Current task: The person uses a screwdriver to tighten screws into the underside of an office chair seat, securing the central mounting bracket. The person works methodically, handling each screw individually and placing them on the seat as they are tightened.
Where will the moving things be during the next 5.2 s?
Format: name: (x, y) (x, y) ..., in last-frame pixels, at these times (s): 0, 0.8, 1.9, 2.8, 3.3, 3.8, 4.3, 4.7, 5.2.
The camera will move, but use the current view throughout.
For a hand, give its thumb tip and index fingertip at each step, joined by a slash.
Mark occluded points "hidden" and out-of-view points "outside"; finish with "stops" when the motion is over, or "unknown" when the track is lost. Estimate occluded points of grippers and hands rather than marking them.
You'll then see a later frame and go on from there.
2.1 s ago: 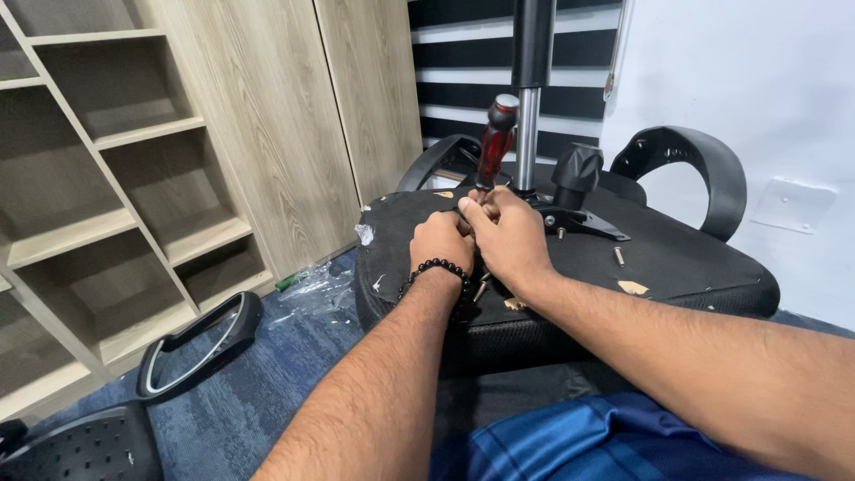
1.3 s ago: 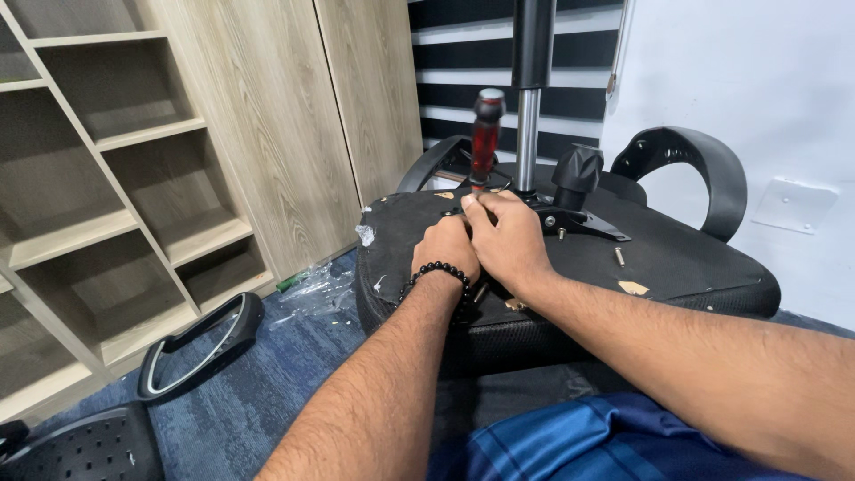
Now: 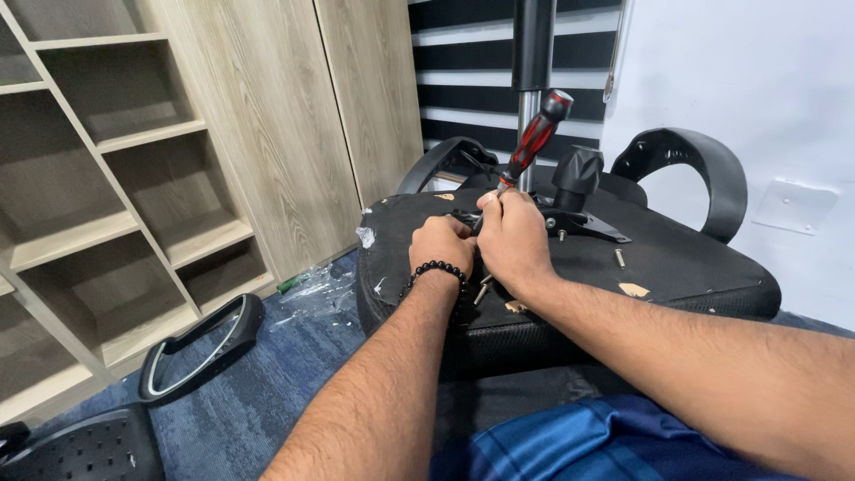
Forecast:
red and black screwdriver: (521, 158) (507, 158) (505, 157) (496, 156) (513, 159) (514, 159) (507, 158) (505, 158) (494, 157)
right hand: (491, 198)/(486, 205) (483, 201)/(486, 210) (479, 201)/(482, 211) (476, 206)/(474, 211) (480, 207)/(481, 219) (481, 207)/(480, 218) (479, 207)/(486, 200) (476, 201)/(481, 208) (472, 202)/(474, 208)

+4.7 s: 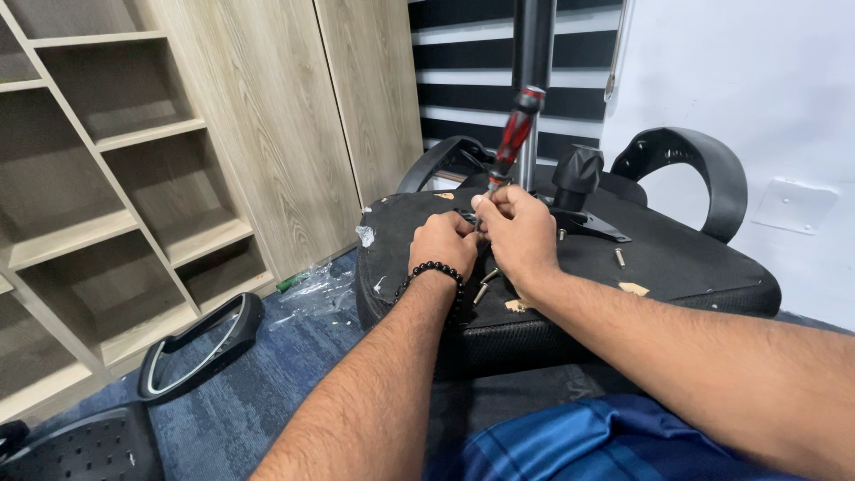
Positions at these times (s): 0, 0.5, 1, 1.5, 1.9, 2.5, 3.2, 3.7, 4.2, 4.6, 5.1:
red and black screwdriver: (506, 158) (495, 156) (500, 156) (489, 156) (486, 155) (490, 156) (499, 157) (498, 158) (501, 157) (497, 158) (487, 154)

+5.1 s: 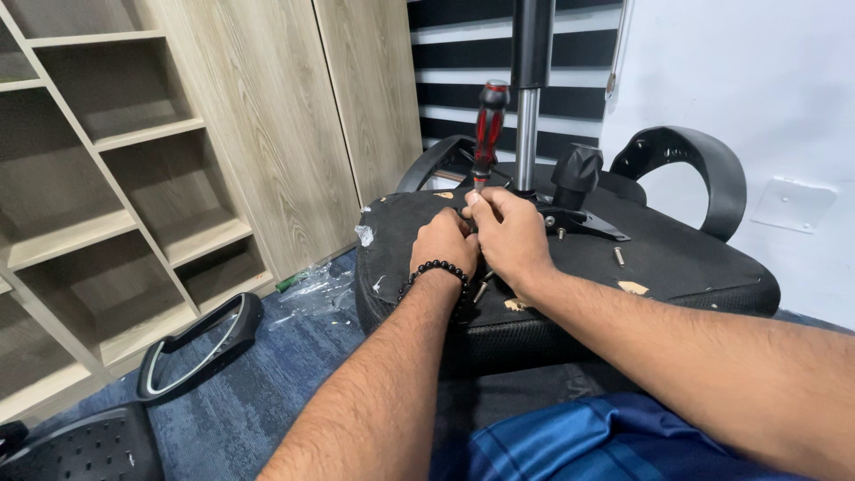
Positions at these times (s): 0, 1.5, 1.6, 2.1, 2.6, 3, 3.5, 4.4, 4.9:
red and black screwdriver: (485, 152) (502, 154) (502, 155) (487, 152) (513, 153) (511, 154) (498, 152) (502, 151) (509, 153)
right hand: (472, 198)/(468, 207) (480, 198)/(476, 194) (479, 199)/(475, 197) (472, 199)/(469, 198) (486, 197)/(478, 197) (479, 200)/(473, 202) (475, 198)/(474, 197) (482, 203)/(476, 217) (481, 195)/(482, 189)

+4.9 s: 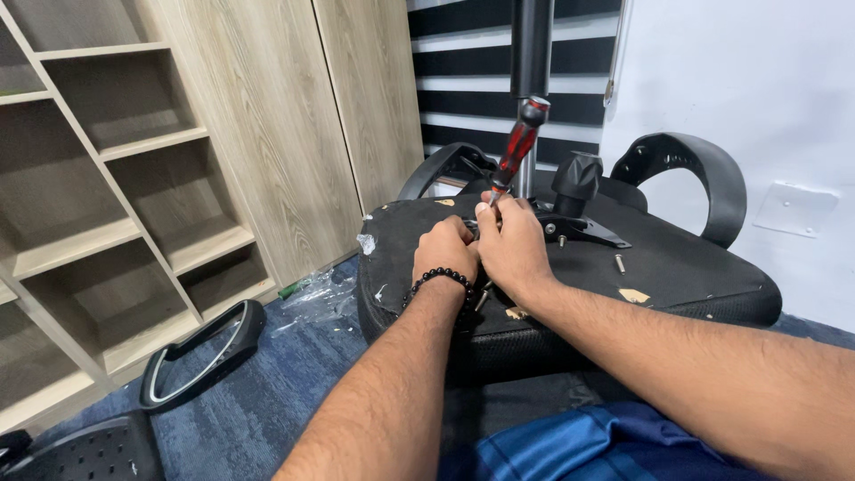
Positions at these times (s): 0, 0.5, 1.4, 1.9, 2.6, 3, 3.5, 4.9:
red and black screwdriver: (510, 163) (461, 172) (477, 161) (491, 161) (516, 166) (513, 165) (498, 163) (520, 166)
right hand: (483, 205)/(484, 198) (463, 213)/(472, 209) (472, 206)/(471, 211) (478, 203)/(478, 207) (487, 205)/(485, 207) (484, 204)/(482, 210) (481, 206)/(478, 207) (486, 204)/(489, 197)

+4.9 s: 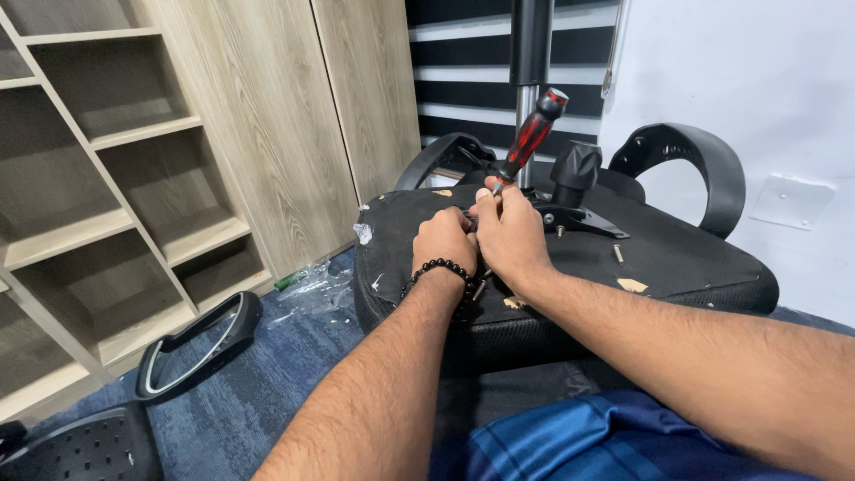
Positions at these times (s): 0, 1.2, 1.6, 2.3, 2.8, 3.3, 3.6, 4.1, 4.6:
red and black screwdriver: (518, 155) (459, 155) (490, 147) (536, 152) (547, 154) (566, 173) (577, 169) (623, 174) (687, 177)
left hand: (473, 234)/(467, 227) (480, 238)/(471, 233) (475, 227)/(470, 222) (494, 246)/(482, 238) (496, 245)/(490, 243) (541, 263)/(504, 255) (538, 267)/(505, 257) (469, 218)/(460, 216) (539, 245)/(503, 229)
right hand: (484, 193)/(487, 186) (468, 204)/(476, 203) (477, 192)/(482, 189) (507, 185)/(511, 191) (518, 188)/(523, 187) (535, 192)/(539, 190) (549, 190)/(553, 189) (586, 199)/(588, 198) (640, 198)/(639, 196)

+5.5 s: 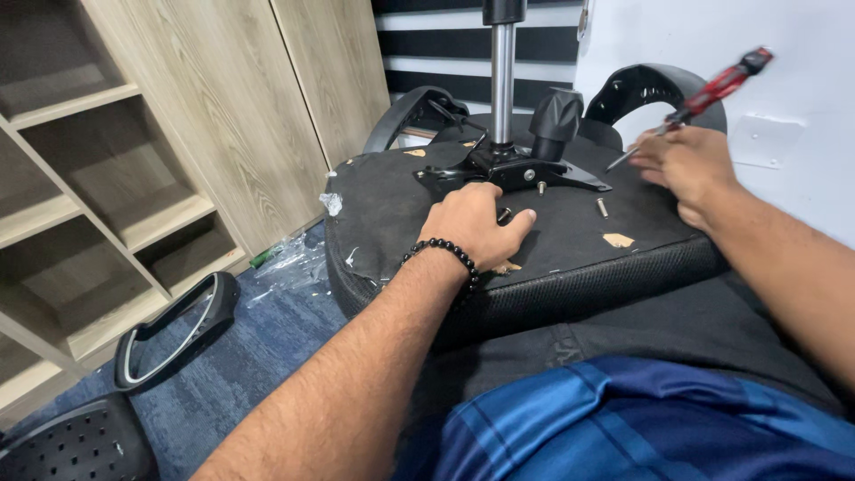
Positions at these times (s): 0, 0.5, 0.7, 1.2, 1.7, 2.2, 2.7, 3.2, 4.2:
red and black screwdriver: (688, 111) (594, 128) (568, 132) (548, 148) (563, 160) (658, 134) (697, 127) (692, 126) (683, 134)
left hand: (529, 217)/(493, 197) (417, 159)/(434, 188) (397, 140)/(437, 180) (331, 198)/(358, 256) (457, 293)/(415, 332) (572, 285)/(540, 268) (636, 268)/(612, 269) (638, 263)/(616, 255) (449, 248)/(390, 245)
right hand: (646, 142)/(644, 143) (564, 161)/(560, 168) (538, 172)/(529, 179) (518, 187)/(510, 191) (528, 198)/(519, 204) (610, 167)/(607, 169) (655, 157)/(654, 166) (646, 168)/(644, 170) (642, 171)/(640, 173)

